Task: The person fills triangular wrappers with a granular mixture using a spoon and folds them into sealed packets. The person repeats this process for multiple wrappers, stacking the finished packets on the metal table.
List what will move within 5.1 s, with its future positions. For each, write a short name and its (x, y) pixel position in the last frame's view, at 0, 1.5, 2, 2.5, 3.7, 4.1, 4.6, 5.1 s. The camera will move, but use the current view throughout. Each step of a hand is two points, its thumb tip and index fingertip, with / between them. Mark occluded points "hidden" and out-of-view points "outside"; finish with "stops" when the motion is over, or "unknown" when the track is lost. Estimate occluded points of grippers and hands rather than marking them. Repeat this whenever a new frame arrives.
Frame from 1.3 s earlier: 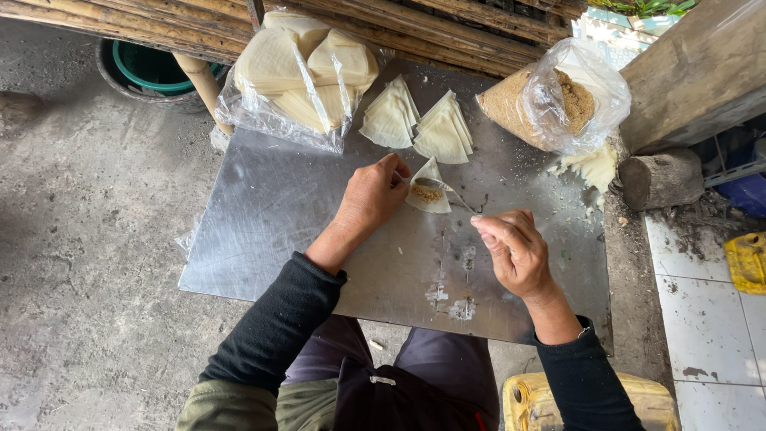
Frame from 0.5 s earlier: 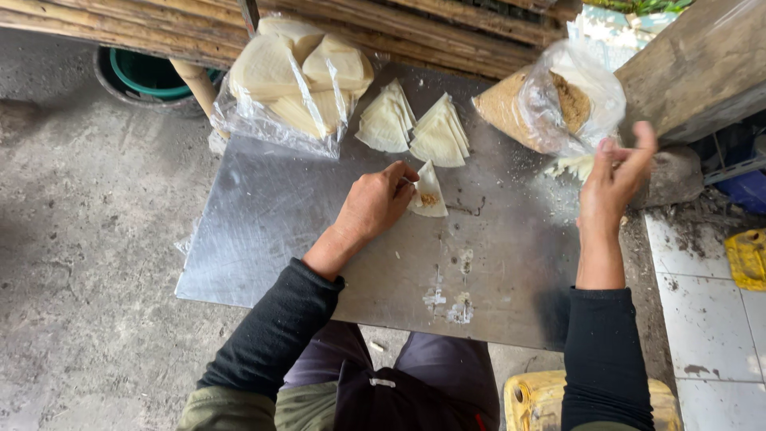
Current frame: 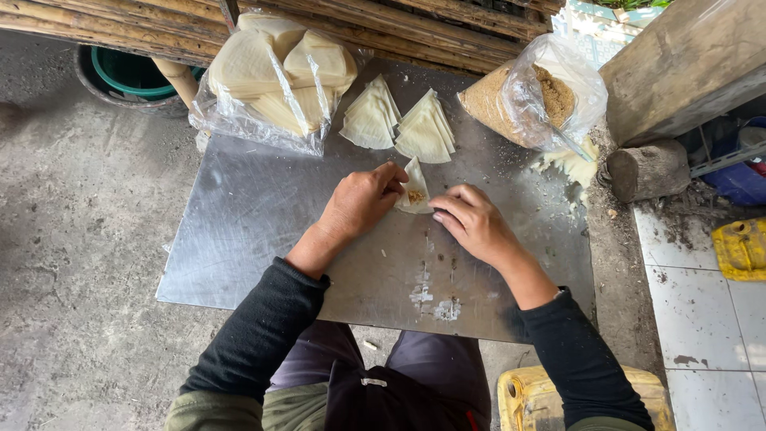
left hand: (398, 191)/(400, 177) (405, 195)/(404, 190) (406, 199)/(405, 193) (406, 207)/(408, 195) (402, 198)/(400, 192) (403, 195)/(397, 188) (398, 191)/(395, 183) (396, 190)/(400, 183)
right hand: (435, 219)/(432, 206) (413, 209)/(418, 197) (416, 206)/(417, 196) (425, 201)/(424, 194) (415, 208)/(418, 201) (413, 202)/(416, 189) (412, 198)/(416, 187) (416, 195)/(417, 185)

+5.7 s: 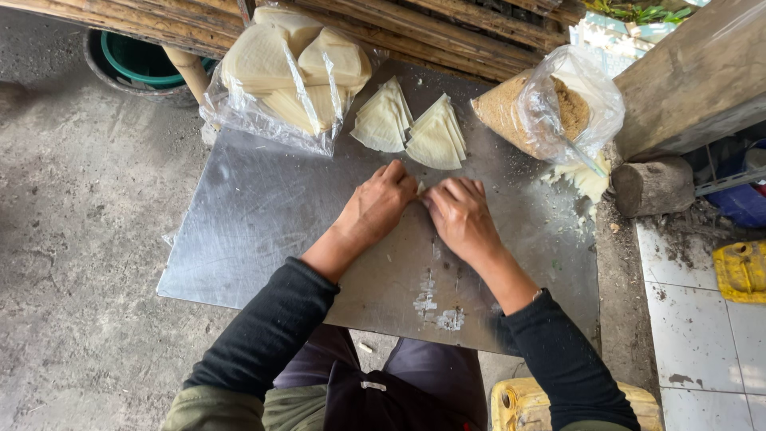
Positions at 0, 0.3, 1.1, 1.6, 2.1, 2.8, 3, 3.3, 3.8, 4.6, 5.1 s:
metal spoon: (576, 152) (576, 152) (576, 152) (576, 152) (576, 152) (576, 152) (576, 152) (576, 152) (576, 152) (579, 139) (570, 135)
triangular pastry wrapper: (421, 192) (417, 192) (440, 192) hidden hidden hidden hidden hidden hidden hidden hidden
triangular pastry wrapper: hidden hidden hidden hidden hidden (438, 126) (452, 131) (485, 131) (419, 187) (423, 196) (425, 199)
left hand: (408, 194)/(410, 189) (398, 194)/(405, 184) (409, 167)/(402, 159) (393, 155)/(388, 151) (368, 139)/(367, 135) (396, 173)/(397, 160) (395, 175)/(397, 159) (394, 176)/(398, 159) (400, 173)/(396, 169) (402, 198)/(399, 186) (406, 198)/(400, 177)
right hand: (428, 201)/(427, 196) (419, 212)/(422, 186) (440, 195)/(442, 188) (375, 342)/(374, 335) (415, 425)/(397, 400) (441, 152)/(442, 152) (468, 134)/(467, 135) (504, 124)/(500, 126) (425, 220)/(424, 214) (589, 137)/(599, 134) (587, 141)/(580, 134)

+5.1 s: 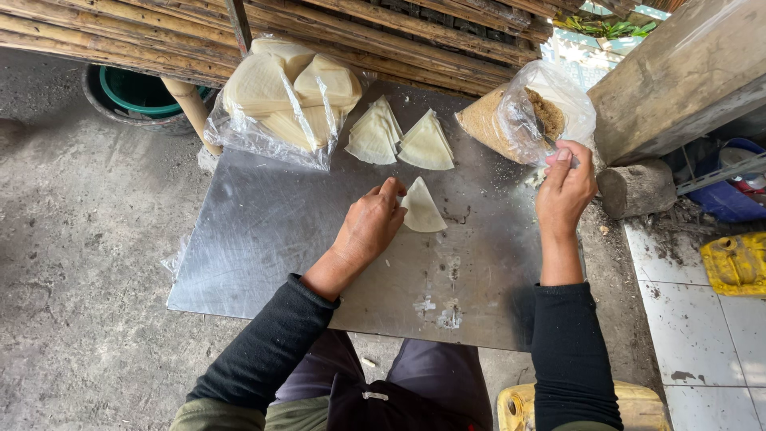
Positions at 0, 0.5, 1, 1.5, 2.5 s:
metal spoon: (552, 144) (605, 145) (494, 204) (455, 217) (589, 144)
right hand: (567, 149)/(561, 143) (646, 160)/(633, 154) (543, 210)/(533, 209) (495, 236)/(485, 226) (617, 143)/(611, 142)

